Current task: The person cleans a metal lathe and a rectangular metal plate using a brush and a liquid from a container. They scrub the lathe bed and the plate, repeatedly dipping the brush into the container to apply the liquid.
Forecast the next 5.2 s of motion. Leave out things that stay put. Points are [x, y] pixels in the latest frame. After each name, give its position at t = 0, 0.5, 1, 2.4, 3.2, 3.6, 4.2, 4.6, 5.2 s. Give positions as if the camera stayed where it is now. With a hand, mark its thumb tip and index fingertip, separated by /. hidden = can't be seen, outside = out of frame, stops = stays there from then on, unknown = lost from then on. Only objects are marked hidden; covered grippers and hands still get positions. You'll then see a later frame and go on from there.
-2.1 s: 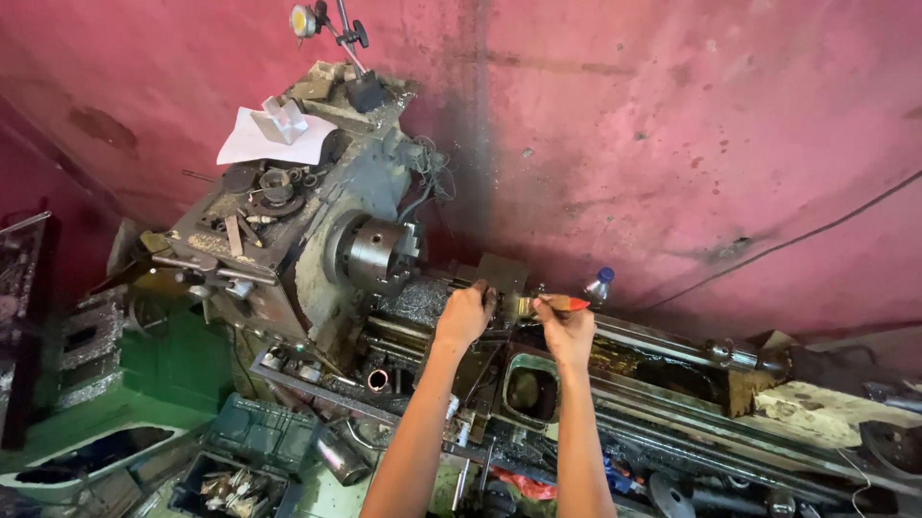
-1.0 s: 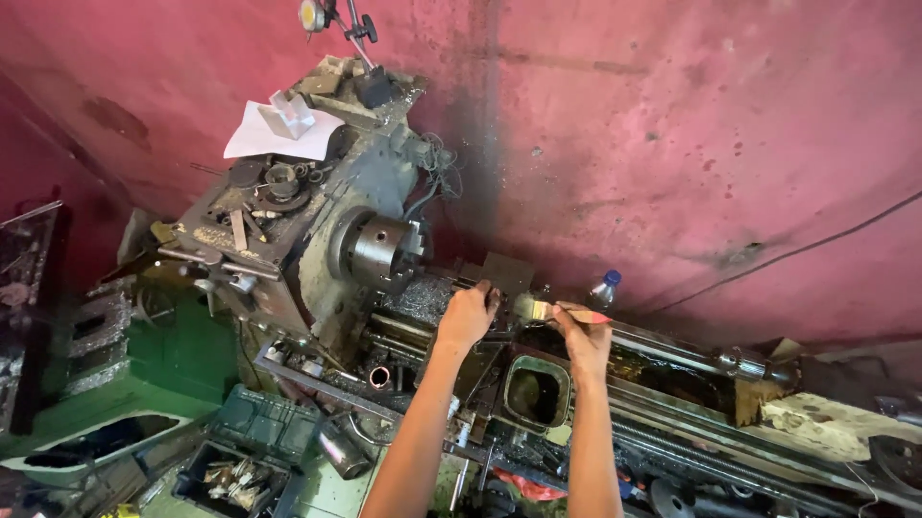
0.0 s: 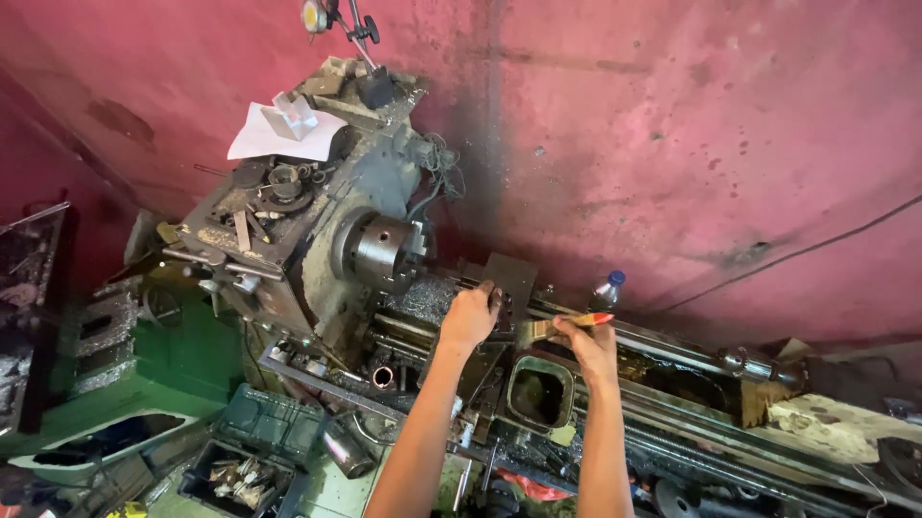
paintbrush with orange-red handle: [565, 325] [566, 315] [557, 335] [522, 367] [501, 367] [501, 369] [491, 362] [485, 359] [479, 376]
left hand: [500, 295]/[495, 296] [508, 304]/[495, 298] [507, 305]/[494, 299] [505, 308]/[496, 300] [507, 308]/[498, 300] [496, 306]/[491, 303] [443, 353]/[425, 346] [469, 395]/[453, 402] [460, 428]/[449, 419]
right hand: [547, 319]/[556, 315] [554, 310]/[562, 309] [532, 333]/[541, 328] [507, 365]/[510, 360] [488, 373]/[490, 361] [485, 377]/[487, 363] [487, 368]/[487, 362] [481, 369]/[480, 363] [475, 387]/[473, 380]

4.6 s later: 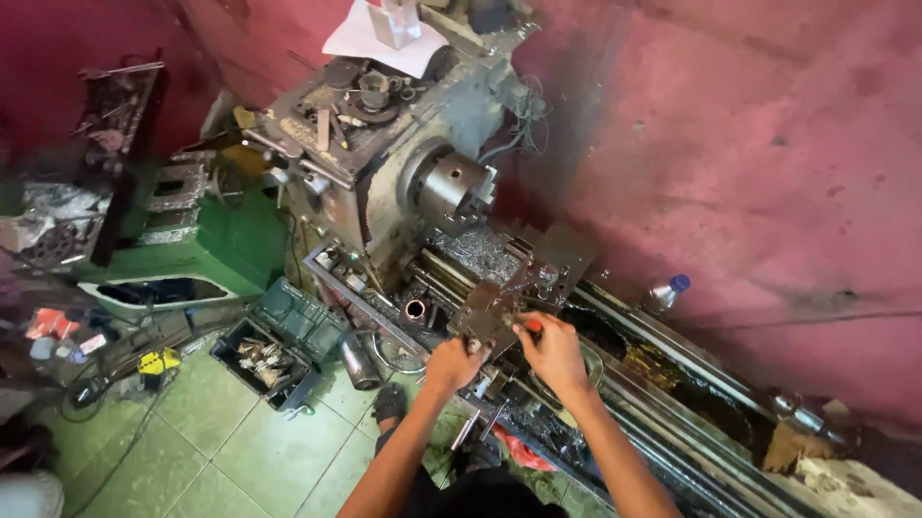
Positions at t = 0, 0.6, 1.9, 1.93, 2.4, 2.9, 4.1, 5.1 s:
left hand: [496, 352]/[477, 354] [475, 379]/[466, 368] [477, 371]/[468, 362] stops

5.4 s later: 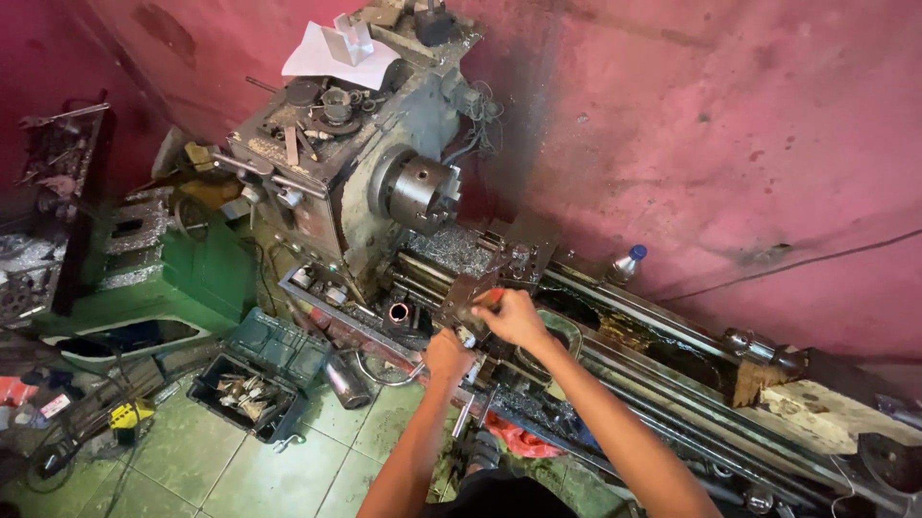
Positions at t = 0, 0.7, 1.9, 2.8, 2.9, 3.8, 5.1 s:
paintbrush with orange-red handle: [484, 301] [478, 303] [507, 306] [518, 314] [515, 316] [512, 322] [518, 310]
left hand: [466, 358]/[457, 351] [463, 353]/[453, 346] [466, 355]/[456, 348] [464, 354]/[452, 348] [465, 355]/[453, 348] [472, 353]/[459, 348] [480, 366]/[440, 334]
right hand: [477, 319]/[476, 313] [473, 318]/[470, 311] [499, 322]/[495, 313] [511, 323]/[506, 312] [502, 328]/[499, 317] [496, 331]/[492, 319] [510, 317]/[508, 311]

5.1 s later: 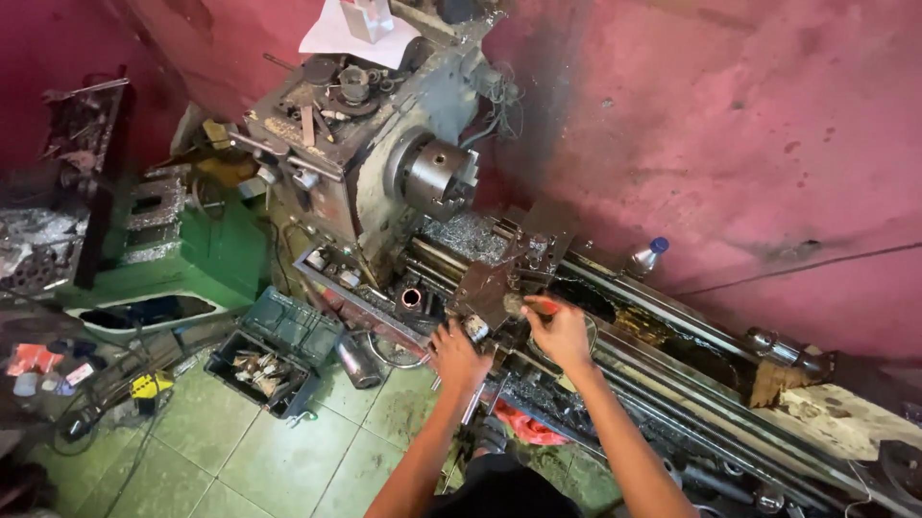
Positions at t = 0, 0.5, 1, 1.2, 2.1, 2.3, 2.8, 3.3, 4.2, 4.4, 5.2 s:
paintbrush with orange-red handle: [534, 305] [528, 307] [531, 306] [534, 306] [538, 319] [585, 317] [643, 335] [639, 307] [628, 300] [628, 298] [625, 292]
square plastic container of liquid: [568, 337] [568, 337] [568, 337] [568, 337] [568, 337] [568, 337] [568, 337] [568, 337] [570, 333] [564, 333] [515, 304]
left hand: [493, 358]/[453, 324] [496, 407]/[457, 390] [484, 396]/[454, 360] [481, 396]/[441, 356] [492, 391]/[463, 373] [490, 390]/[467, 376] [492, 386]/[461, 369] [483, 366]/[434, 340] [536, 339]/[532, 340] [530, 346]/[513, 330] [485, 315]/[469, 316]
right hand: [526, 312]/[524, 305] [516, 313]/[517, 304] [520, 311]/[520, 306] [521, 309]/[523, 304] [532, 329]/[527, 315] [570, 315]/[573, 309] [627, 333]/[634, 339] [625, 311]/[629, 314] [622, 301]/[619, 298] [619, 297]/[616, 295] [617, 299]/[624, 300]

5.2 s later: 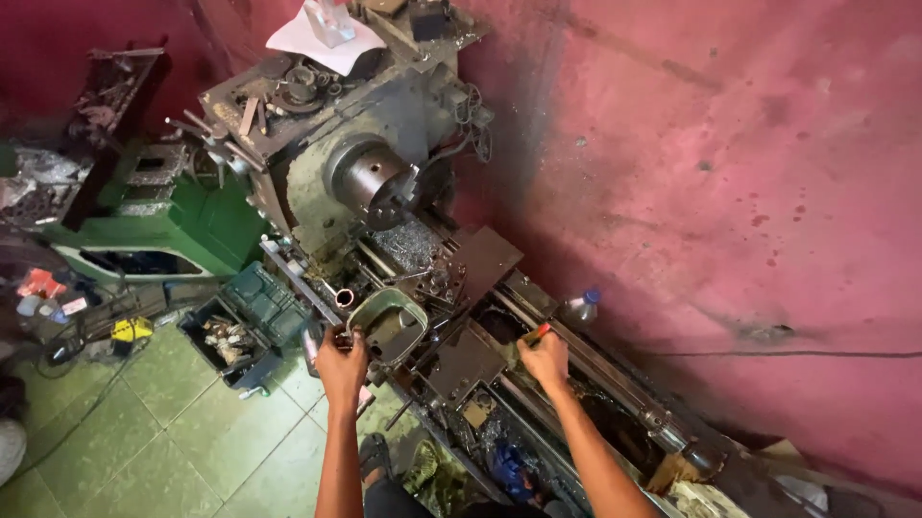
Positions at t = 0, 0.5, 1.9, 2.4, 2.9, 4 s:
paintbrush with orange-red handle: [530, 337] [519, 330] [505, 320] [496, 301] [496, 294] [471, 339]
left hand: [357, 330]/[348, 327] [358, 329]/[350, 328] [355, 325]/[348, 321] [458, 270]/[423, 246] [459, 273]/[442, 258] [456, 279]/[442, 257]
right hand: [518, 342]/[529, 345] [502, 333]/[510, 334] [486, 316]/[493, 316] [481, 303]/[485, 295] [482, 301]/[484, 293] [453, 340]/[456, 330]

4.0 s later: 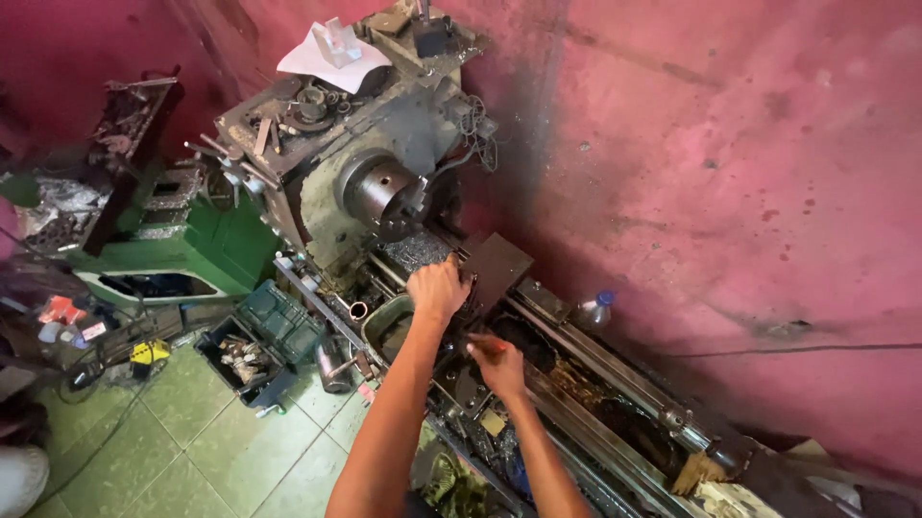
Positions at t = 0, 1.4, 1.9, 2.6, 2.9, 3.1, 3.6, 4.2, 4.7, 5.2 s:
paintbrush with orange-red handle: [483, 344] [486, 334] [497, 328] [515, 297] [514, 295] [507, 302] [509, 292] [498, 300] [499, 287] [496, 280]
left hand: [466, 285]/[451, 264] [468, 282]/[452, 264] [467, 282]/[452, 266] [469, 280]/[452, 269] [466, 283]/[450, 272] [470, 280]/[453, 267] [469, 282]/[453, 271] [473, 282]/[455, 269] [471, 288]/[456, 283] [468, 282]/[451, 280]
right hand: [465, 346]/[467, 335] [469, 338]/[472, 329] [485, 334]/[487, 324] [506, 299]/[504, 288] [508, 300]/[504, 288] [497, 308]/[494, 297] [503, 296]/[501, 284] [489, 310]/[488, 298] [487, 298]/[488, 288] [493, 284]/[489, 276]

